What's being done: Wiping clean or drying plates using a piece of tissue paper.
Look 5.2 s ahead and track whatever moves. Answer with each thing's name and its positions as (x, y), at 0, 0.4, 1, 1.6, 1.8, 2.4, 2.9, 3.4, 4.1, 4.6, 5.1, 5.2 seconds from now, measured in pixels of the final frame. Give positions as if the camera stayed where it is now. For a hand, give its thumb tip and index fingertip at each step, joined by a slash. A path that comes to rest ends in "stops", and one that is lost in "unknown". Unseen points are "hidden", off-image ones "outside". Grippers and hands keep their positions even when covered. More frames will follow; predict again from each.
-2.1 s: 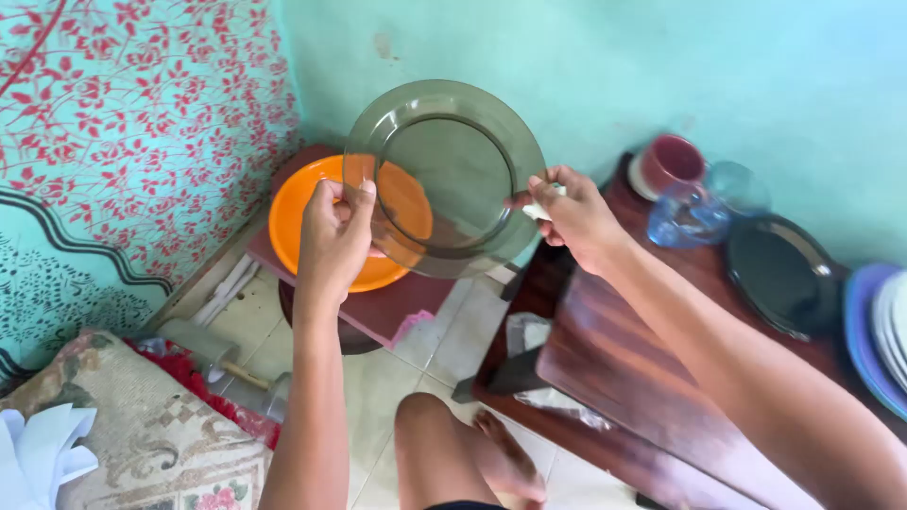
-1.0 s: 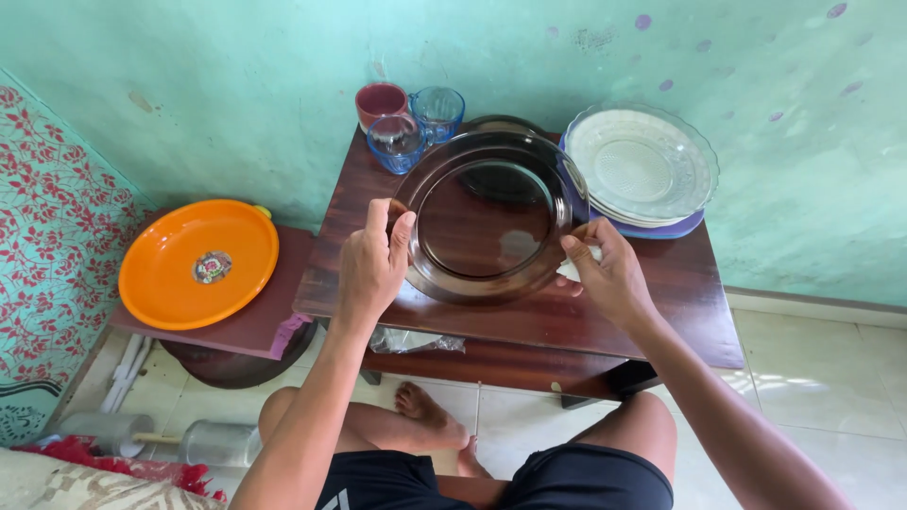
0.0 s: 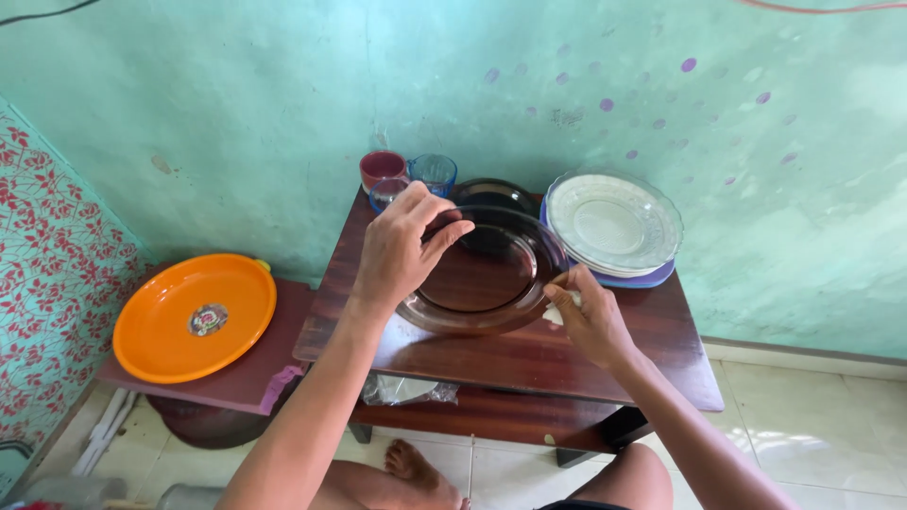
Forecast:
smoky brown glass plate: (475, 268) (491, 277) (477, 271) (468, 269) (461, 270) (458, 258) (444, 264) (465, 276) (474, 270) (471, 259) (470, 257) (464, 257)
white tissue paper: (560, 307) (562, 200) (514, 221) (521, 214) (500, 215) (524, 222) (501, 224) (462, 229) (470, 215) (536, 219) (539, 222) (540, 233)
left hand: (471, 225)/(448, 212) (494, 240)/(461, 231) (489, 230)/(463, 219) (471, 225)/(436, 229) (449, 229)/(417, 232) (425, 218)/(400, 227) (402, 228)/(380, 237) (444, 238)/(415, 245) (447, 235)/(421, 244) (470, 221)/(455, 196) (474, 208)/(456, 205) (464, 207)/(445, 207)
right hand: (550, 289)/(556, 286) (591, 195)/(564, 181) (512, 232)/(505, 196) (515, 219)/(533, 200) (497, 231)/(504, 202) (514, 218)/(519, 208) (489, 228)/(498, 213) (462, 225)/(472, 211) (474, 228)/(480, 204) (522, 230)/(536, 206) (509, 229)/(526, 219) (513, 231)/(531, 227)

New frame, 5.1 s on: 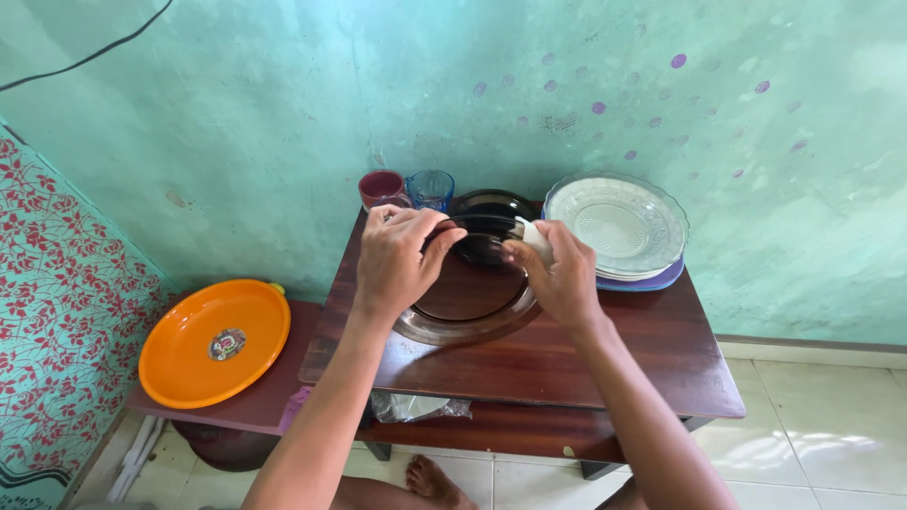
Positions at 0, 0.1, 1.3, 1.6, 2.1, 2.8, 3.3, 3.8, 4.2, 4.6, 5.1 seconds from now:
smoky brown glass plate: (465, 278) (460, 278) (482, 285) (475, 280) (480, 287) (485, 290) (469, 288) (482, 276) (500, 287) (483, 280) (509, 272)
white tissue paper: (533, 239) (535, 250) (491, 234) (543, 251) (518, 237) (503, 233) (539, 247) (561, 242) (516, 238) (557, 248) (563, 225)
left hand: (464, 230)/(447, 228) (454, 230)/(437, 230) (475, 243)/(463, 234) (447, 241)/(439, 235) (469, 247)/(459, 236) (493, 248)/(475, 238) (457, 251)/(438, 252) (467, 242)/(452, 240) (494, 252)/(477, 243) (458, 250)/(448, 237) (520, 237)/(508, 216)
right hand: (504, 248)/(520, 237) (508, 250)/(526, 245) (497, 236)/(499, 219) (533, 251)/(538, 251) (518, 247)/(516, 239) (501, 250)/(507, 231) (523, 251)/(534, 240) (537, 251)/(548, 245) (517, 242)/(528, 235) (539, 255)/(543, 246) (556, 239)/(569, 233)

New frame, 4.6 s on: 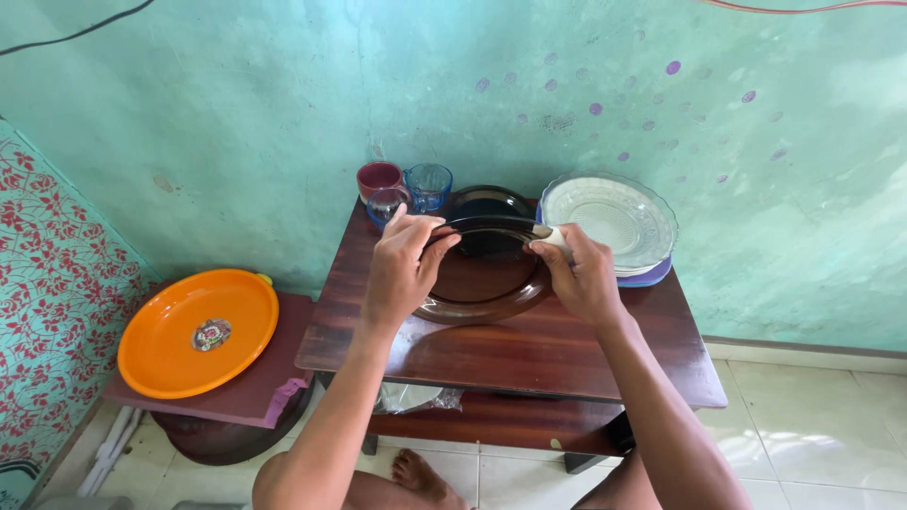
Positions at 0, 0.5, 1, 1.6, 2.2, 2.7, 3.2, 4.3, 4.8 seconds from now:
smoky brown glass plate: (478, 269) (504, 262) (491, 263) (480, 266) (486, 265) (490, 267) (489, 266) (475, 259) (454, 269)
white tissue paper: (551, 239) (558, 217) (545, 217) (548, 229) (537, 223) (521, 221) (551, 235) (505, 208) (507, 228)
left hand: (455, 238)/(445, 224) (516, 227)/(505, 207) (491, 223)/(479, 217) (487, 223)/(478, 218) (482, 226)/(475, 217) (491, 227)/(483, 217) (481, 227)/(474, 213) (437, 226)/(433, 223) (396, 246)/(395, 241)
right hand: (534, 246)/(538, 237) (551, 230)/(563, 225) (528, 228)/(542, 214) (522, 237)/(541, 223) (527, 232)/(529, 230) (525, 220)/(538, 222) (541, 235)/(550, 238) (481, 229)/(510, 217) (500, 236)/(499, 221)

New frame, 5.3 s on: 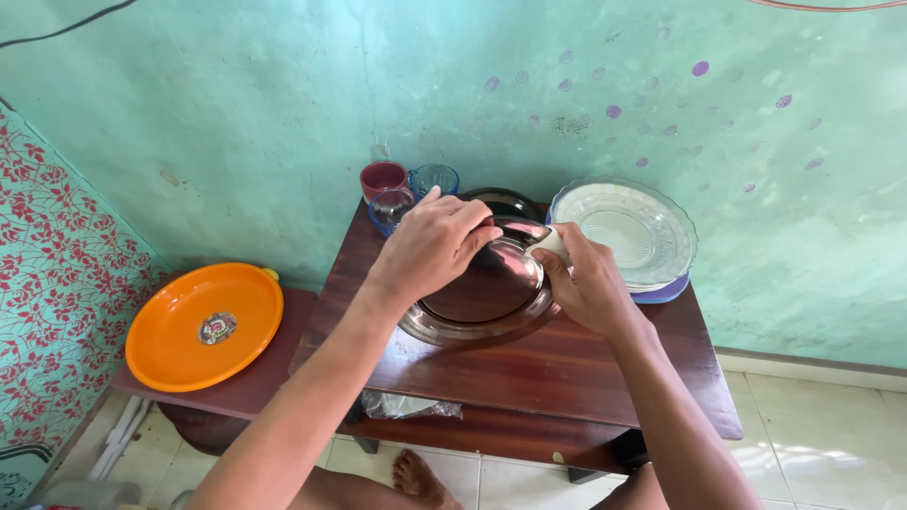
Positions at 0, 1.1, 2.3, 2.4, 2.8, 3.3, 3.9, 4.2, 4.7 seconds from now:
smoky brown glass plate: (476, 279) (511, 273) (496, 280) (491, 284) (483, 273) (491, 270) (488, 273) (479, 268) (482, 276)
white tissue paper: (550, 242) (531, 230) (534, 238) (505, 241) (561, 261) (531, 226) (522, 234) (553, 265) (514, 234)
left hand: (500, 231)/(479, 225) (484, 241)/(473, 239) (495, 244)/(485, 241) (494, 247)/(483, 243) (459, 233)/(450, 234) (489, 227)/(474, 229) (481, 231)/(472, 229) (446, 224)/(446, 226) (478, 236)/(468, 232)
right hand: (535, 252)/(545, 241) (536, 232)/(533, 218) (524, 245)/(543, 227) (506, 249)/(515, 232) (541, 253)/(544, 259) (512, 241)/(515, 222) (522, 234)/(523, 231) (556, 256)/(553, 259) (511, 238)/(516, 225)

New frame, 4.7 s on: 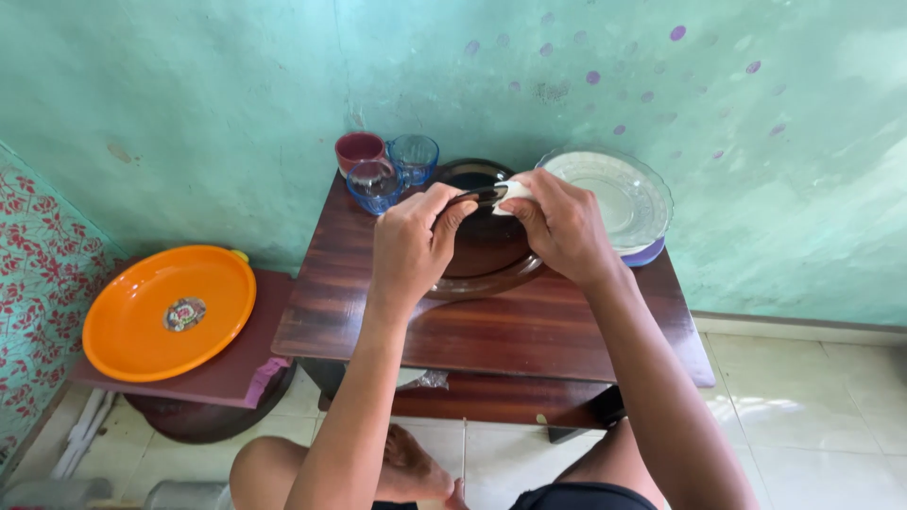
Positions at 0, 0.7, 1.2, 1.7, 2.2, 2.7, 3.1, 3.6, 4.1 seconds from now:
smoky brown glass plate: (479, 241) (491, 240) (490, 235) (480, 235) (469, 249) (470, 241) (467, 237) (464, 235) (458, 249)
white tissue paper: (510, 195) (524, 194) (539, 203) (550, 225) (495, 201) (525, 196) (521, 195) (525, 196) (526, 212)
left hand: (474, 198)/(462, 195) (485, 193)/(467, 193) (479, 193)/(459, 197) (457, 194)/(446, 195) (450, 210)/(440, 210) (451, 194)/(440, 199) (454, 195)/(441, 198) (440, 191)/(430, 196) (422, 214)/(418, 210)
right hand: (507, 199)/(511, 186) (513, 202)/(528, 180) (529, 204)/(542, 193) (539, 221)/(546, 216) (495, 204)/(501, 193) (509, 202)/(532, 196) (508, 201)/(517, 194) (509, 198)/(526, 194) (509, 216)/(520, 212)

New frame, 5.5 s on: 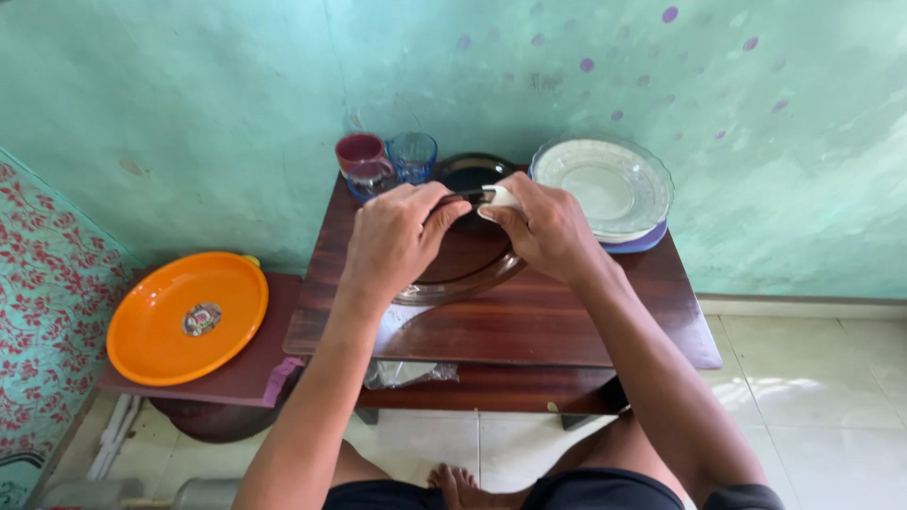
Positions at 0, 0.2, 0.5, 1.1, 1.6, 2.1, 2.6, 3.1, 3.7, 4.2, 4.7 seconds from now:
smoky brown glass plate: (451, 248) (440, 241) (440, 238) (482, 232) (460, 232) (444, 233) (460, 237) (423, 243) (441, 240) (444, 240) (431, 235)
white tissue paper: (497, 200) (511, 205) (513, 231) (547, 195) (515, 184) (516, 208) (526, 230) (487, 255) (475, 188) (489, 206) (460, 181)
left hand: (465, 202)/(443, 205) (447, 197)/(428, 198) (430, 196)/(416, 198) (432, 208)/(435, 204) (468, 185)/(452, 184) (412, 199)/(403, 198) (395, 199)/(360, 194) (399, 191)/(397, 217) (432, 186)/(440, 165) (413, 172)/(418, 173) (398, 177)/(404, 178)
right hand: (489, 211)/(502, 198) (497, 213)/(514, 210) (499, 230)/(504, 228) (533, 199)/(559, 202) (502, 193)/(520, 189) (502, 210)/(514, 212) (512, 229)/(516, 218) (495, 258)/(469, 226) (470, 183)/(461, 156) (478, 202)/(483, 203) (458, 177)/(470, 177)

